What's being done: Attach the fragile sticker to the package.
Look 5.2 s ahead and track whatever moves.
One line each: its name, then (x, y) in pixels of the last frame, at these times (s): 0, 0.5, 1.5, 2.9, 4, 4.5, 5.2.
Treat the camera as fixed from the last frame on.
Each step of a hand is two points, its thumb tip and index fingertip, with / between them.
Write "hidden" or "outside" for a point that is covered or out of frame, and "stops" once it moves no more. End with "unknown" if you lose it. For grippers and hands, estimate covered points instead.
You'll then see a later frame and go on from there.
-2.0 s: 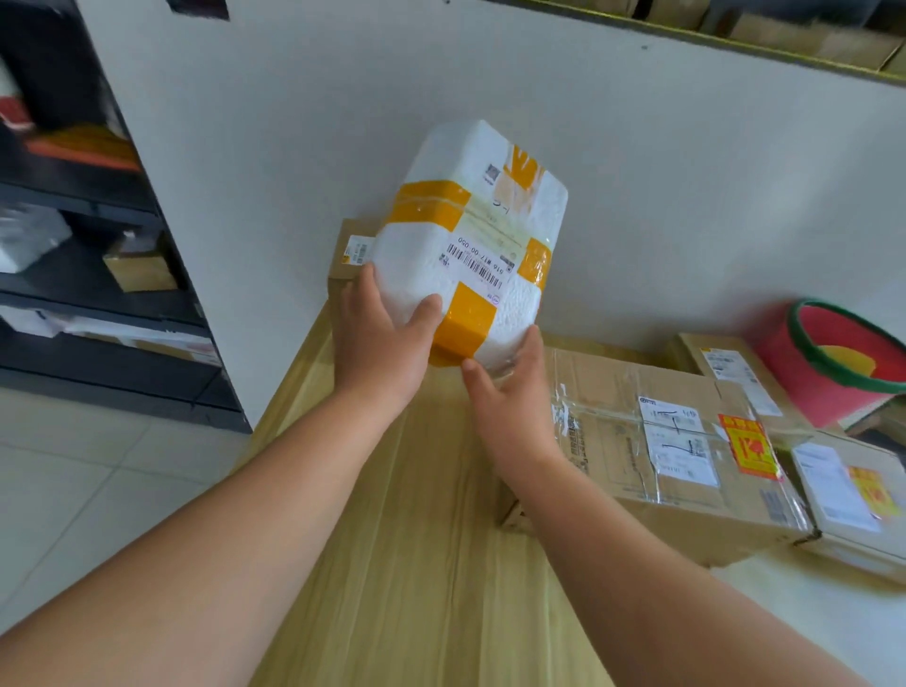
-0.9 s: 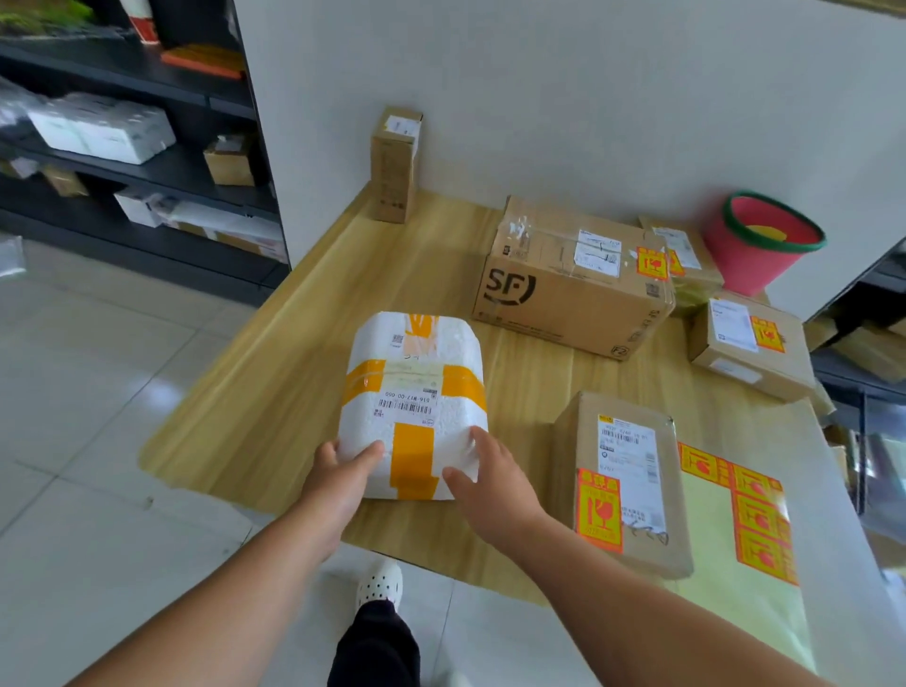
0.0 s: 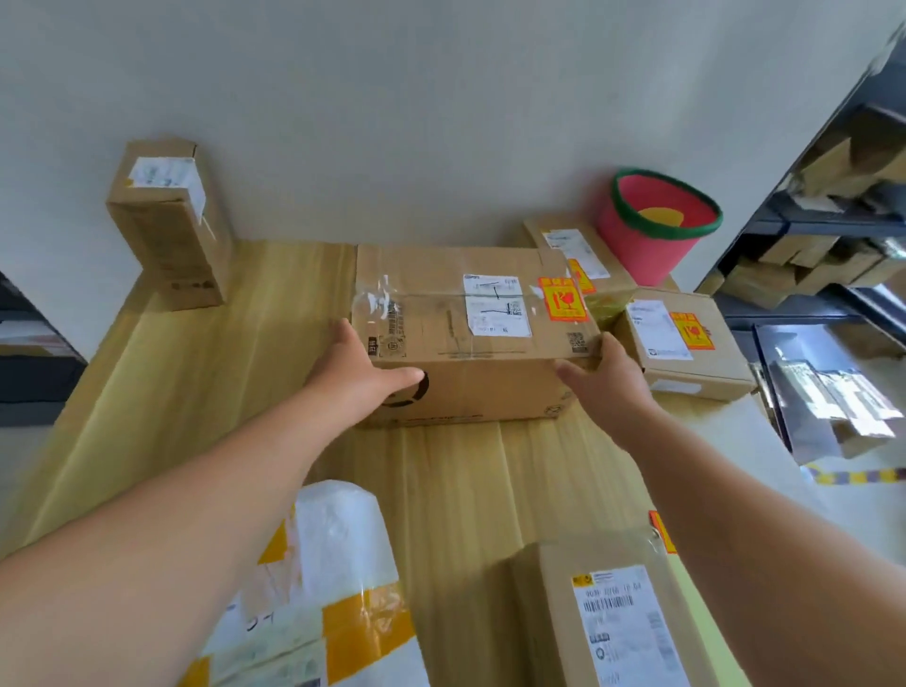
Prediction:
white foam package with orange tape: (311, 623) (311, 623) (311, 623) (311, 623) (311, 623) (311, 623) (307, 582)
large SF cardboard box: (471, 333) (441, 271) (454, 266) stops
small cardboard box with fragile label: (616, 616) (616, 616) (606, 651) (263, 285) (295, 253) (295, 265) (295, 265)
left hand: (420, 365)/(344, 313) (394, 288)/(346, 256) (598, 558)/(499, 483) (245, 329)/(214, 288) (262, 290)/(256, 248) (255, 333)/(227, 266) outside/(98, 686)
right hand: (559, 361)/(582, 352) (521, 279)/(550, 269) (629, 558)/(663, 481) (264, 320)/(301, 296) (313, 299)/(312, 247) (315, 336)/(303, 280) outside/(390, 597)

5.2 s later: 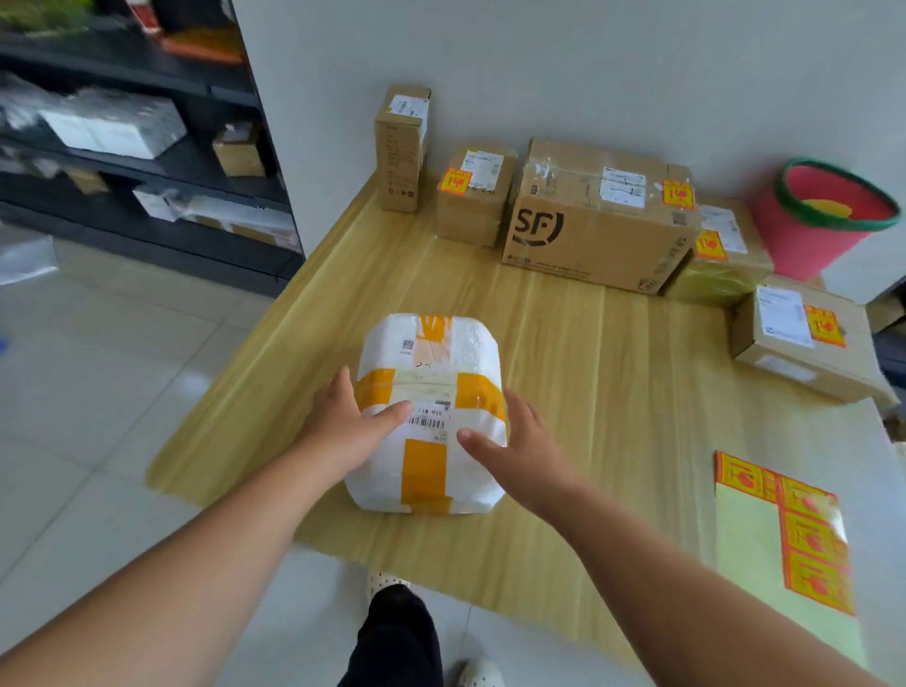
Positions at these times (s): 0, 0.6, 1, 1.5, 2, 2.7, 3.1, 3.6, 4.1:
white foam package with orange tape: (426, 408) (514, 383) (598, 410) (577, 399) (570, 389) (609, 397) (620, 397) stops
yellow sticker backing sheet: (783, 552) (783, 552) (783, 552) (783, 552) (783, 552) (783, 552) (783, 552) (809, 579) (793, 571)
red and yellow fragile sticker: (746, 477) (746, 477) (746, 477) (746, 477) (746, 477) (746, 477) (746, 477) (742, 478) (726, 473)
red and yellow fragile sticker: (810, 500) (810, 500) (810, 500) (810, 500) (810, 500) (810, 500) (810, 500) (810, 501) (782, 493)
left hand: (411, 401)/(341, 361) (508, 434)/(483, 389) (614, 455)/(581, 405) (596, 432)/(545, 408) (562, 342)/(517, 307) (602, 390)/(564, 357) (655, 394)/(613, 331) (753, 496)/(705, 463) (736, 495)/(738, 479)
right hand: (459, 426)/(501, 381) (540, 448)/(588, 401) (640, 471)/(690, 435) (687, 432)/(710, 394) (624, 452)/(693, 384) (657, 389)/(688, 369) (702, 385)/(729, 369) (826, 534)/(843, 528) (813, 532)/(833, 511)

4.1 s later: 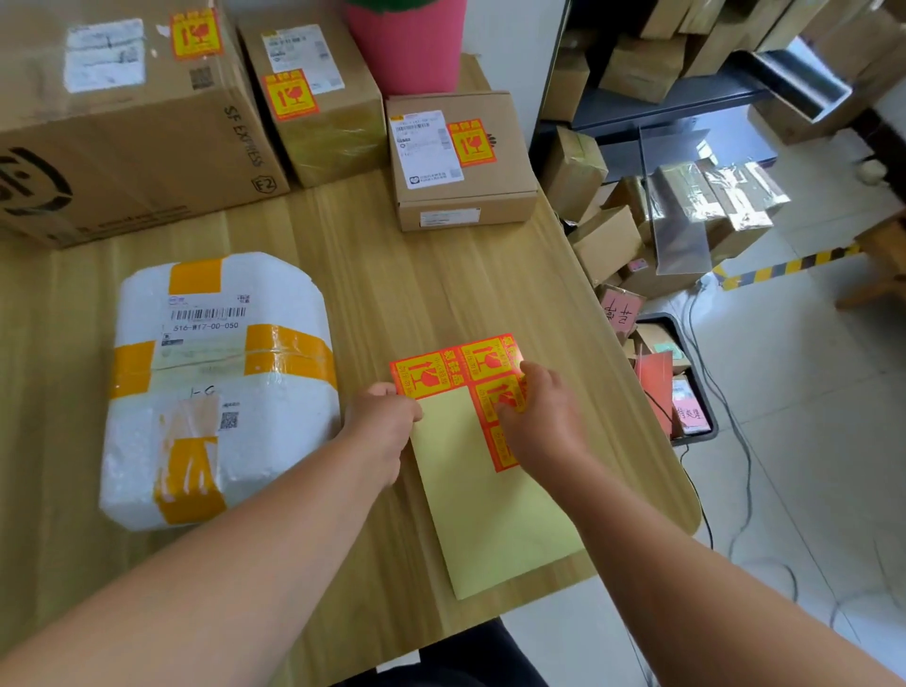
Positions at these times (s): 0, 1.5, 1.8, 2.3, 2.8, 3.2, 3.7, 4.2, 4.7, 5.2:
white foam package with orange tape: (222, 385) (222, 385) (222, 385) (222, 385) (222, 385) (212, 398) (200, 396) (191, 403) (181, 408) (158, 410)
yellow sticker backing sheet: (484, 465) (481, 458) (495, 427) (467, 442) (464, 461) stops
red and yellow fragile sticker: (428, 374) (418, 323) (463, 295) (456, 238) (300, 291) (169, 405) (152, 455) (139, 465) stops
red and yellow fragile sticker: (491, 357) hidden (497, 322) (468, 342) (509, 336) stops
left hand: (418, 413)/(417, 392) (413, 372)/(420, 355) (407, 389)/(406, 372) (385, 372)/(387, 365) (240, 327)/(226, 278) (94, 430)/(102, 380) (118, 472)/(128, 419) (123, 473)/(129, 412) (122, 472)/(128, 411) (135, 471)/(147, 434)
right hand: (503, 402)/(522, 361) (438, 322)/(433, 330) (498, 260)/(484, 267) (497, 224)/(478, 225) (361, 326)/(329, 320) (230, 429)/(211, 428) (201, 472)/(191, 469) (197, 485)/(181, 481) (191, 463)/(189, 461) (181, 456)/(196, 409)

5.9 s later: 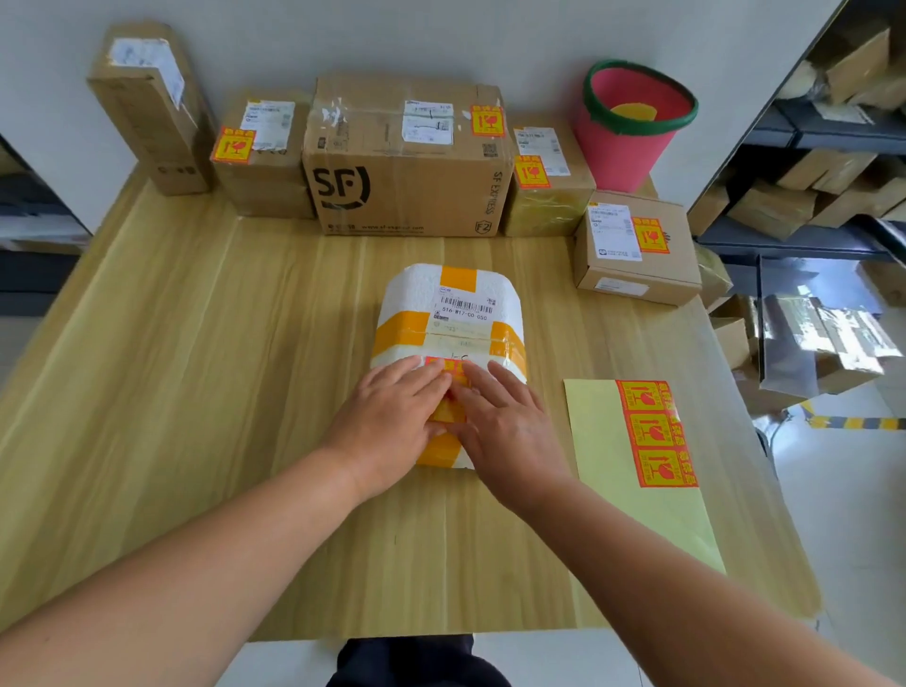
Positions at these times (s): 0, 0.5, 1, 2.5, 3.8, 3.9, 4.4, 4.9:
white foam package with orange tape: (450, 358) (450, 362) (438, 347) (524, 273) stops
tall narrow cardboard box: (151, 109) (151, 109) (151, 109) (151, 109) (145, 132) (132, 141) (194, 260) (409, 401)
red and yellow fragile sticker: (446, 390) (447, 392) (433, 377) (548, 288) stops
left hand: (432, 437)/(433, 392) (449, 414)/(413, 338) (449, 422)/(399, 365) (349, 221)/(301, 156) (118, 116)/(75, 95) (116, 136)/(47, 106) (148, 287)/(47, 221) (351, 456)/(331, 333)
right hand: (454, 421)/(454, 394) (471, 416)/(497, 353) (466, 397)/(500, 352) (376, 196)/(396, 154) (130, 131)/(87, 105) (127, 152)/(66, 114) (214, 265)/(196, 177) (466, 422)/(480, 355)

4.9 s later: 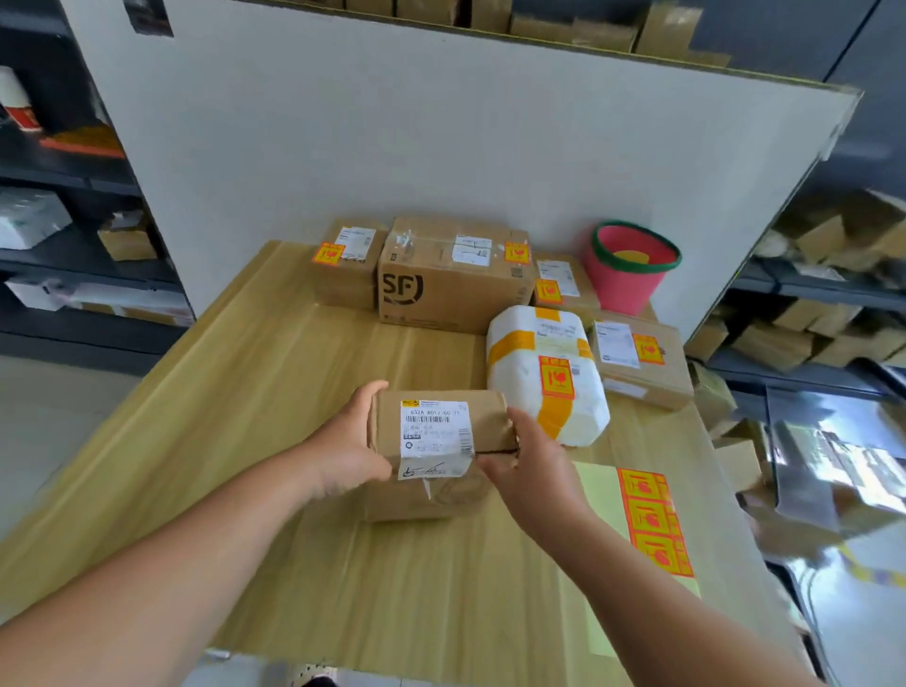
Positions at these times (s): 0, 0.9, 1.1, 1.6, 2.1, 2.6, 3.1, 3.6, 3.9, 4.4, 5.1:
tall narrow cardboard box: (436, 450) (440, 470) stops
yellow sticker backing sheet: (637, 538) (637, 538) (637, 538) (622, 553) (606, 551) (620, 591) (644, 583) (676, 582) (671, 589) (650, 587) (656, 578)
red and yellow fragile sticker: (643, 484) (643, 484) (643, 484) (646, 487) (619, 486) (579, 506) (587, 506) (618, 502) (601, 502) (628, 520) (670, 502)
left hand: (391, 472)/(389, 381) (602, 531)/(616, 450) (608, 582)/(611, 512) (599, 630)/(606, 562) (600, 625)/(601, 574) (577, 522)/(553, 485) (594, 533)/(591, 523) (611, 530)/(619, 528) (606, 530)/(622, 539) (568, 533)/(583, 532) (558, 505)/(565, 498)
right hand: (481, 457)/(497, 409) (627, 511)/(653, 491) (666, 561)/(695, 546) (648, 568)/(695, 559) (634, 581)/(665, 552) (669, 603)/(653, 555) (609, 583)/(633, 543) (609, 518)/(613, 510) (615, 522)/(610, 517) (675, 526)/(665, 531) (747, 515)/(729, 518)

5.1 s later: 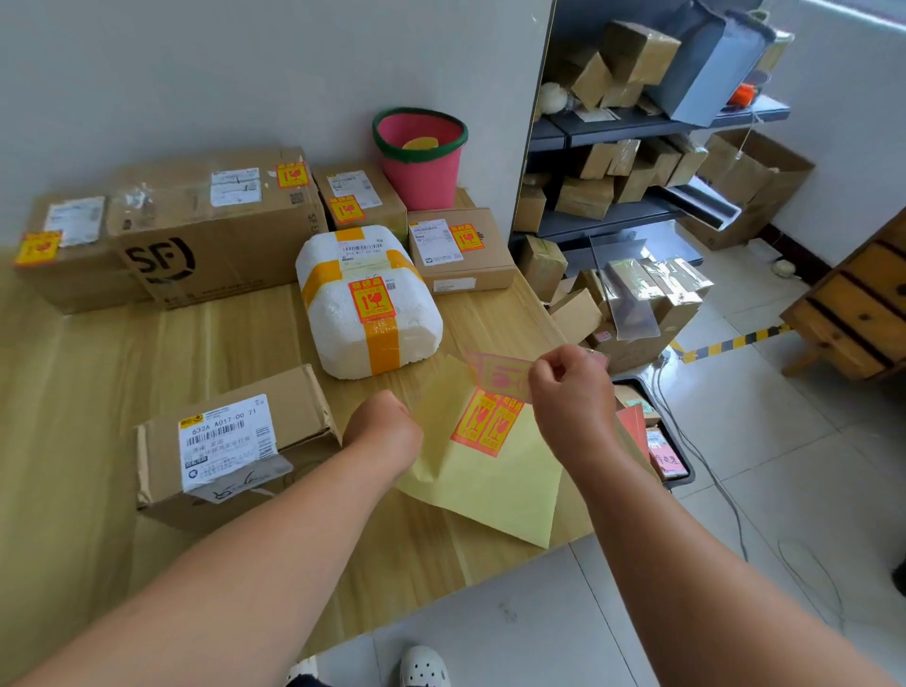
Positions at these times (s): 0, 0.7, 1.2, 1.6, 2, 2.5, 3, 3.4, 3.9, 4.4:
tall narrow cardboard box: (236, 448) (236, 448) (236, 448) (236, 448) (236, 448) (253, 455) stops
yellow sticker backing sheet: (481, 456) (457, 482) (269, 504) stops
red and yellow fragile sticker: (500, 375) (450, 370) (286, 373) (264, 389) (300, 371) (304, 399) stops
left hand: (395, 427)/(404, 416) (419, 396)/(420, 412) (246, 387)/(239, 393) (210, 404)/(201, 408) (216, 399)/(206, 371) (266, 439)/(240, 390) stops
right hand: (545, 362)/(534, 371) (475, 392)/(467, 403) (241, 417)/(252, 419) (264, 399)/(263, 417) (308, 384)/(307, 391) (315, 401)/(315, 406) (313, 398)/(311, 406) (315, 395)/(313, 408) stops

